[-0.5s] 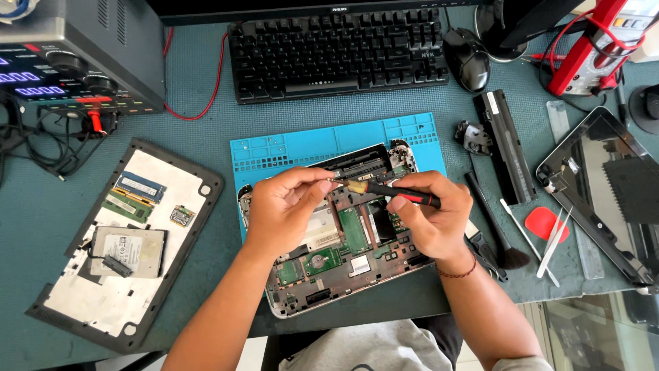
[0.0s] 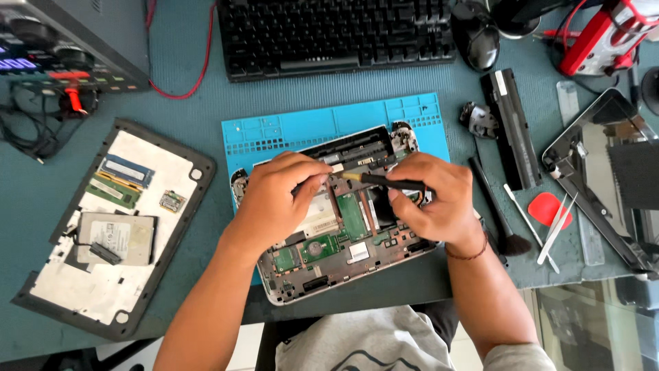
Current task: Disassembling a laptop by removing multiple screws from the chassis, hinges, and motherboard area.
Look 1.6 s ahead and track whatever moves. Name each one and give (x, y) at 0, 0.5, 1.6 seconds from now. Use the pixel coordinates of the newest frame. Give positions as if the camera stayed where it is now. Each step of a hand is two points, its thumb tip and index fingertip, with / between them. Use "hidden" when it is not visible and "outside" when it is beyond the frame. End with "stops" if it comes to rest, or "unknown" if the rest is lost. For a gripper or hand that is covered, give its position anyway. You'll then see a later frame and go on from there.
black and red screwdriver: (383, 181) (384, 179) (391, 270)
left hand: (321, 172)/(332, 168) (322, 184)/(334, 183) (353, 275)/(393, 232)
right hand: (389, 184)/(388, 177) (394, 162)/(401, 184) (384, 272)/(392, 267)

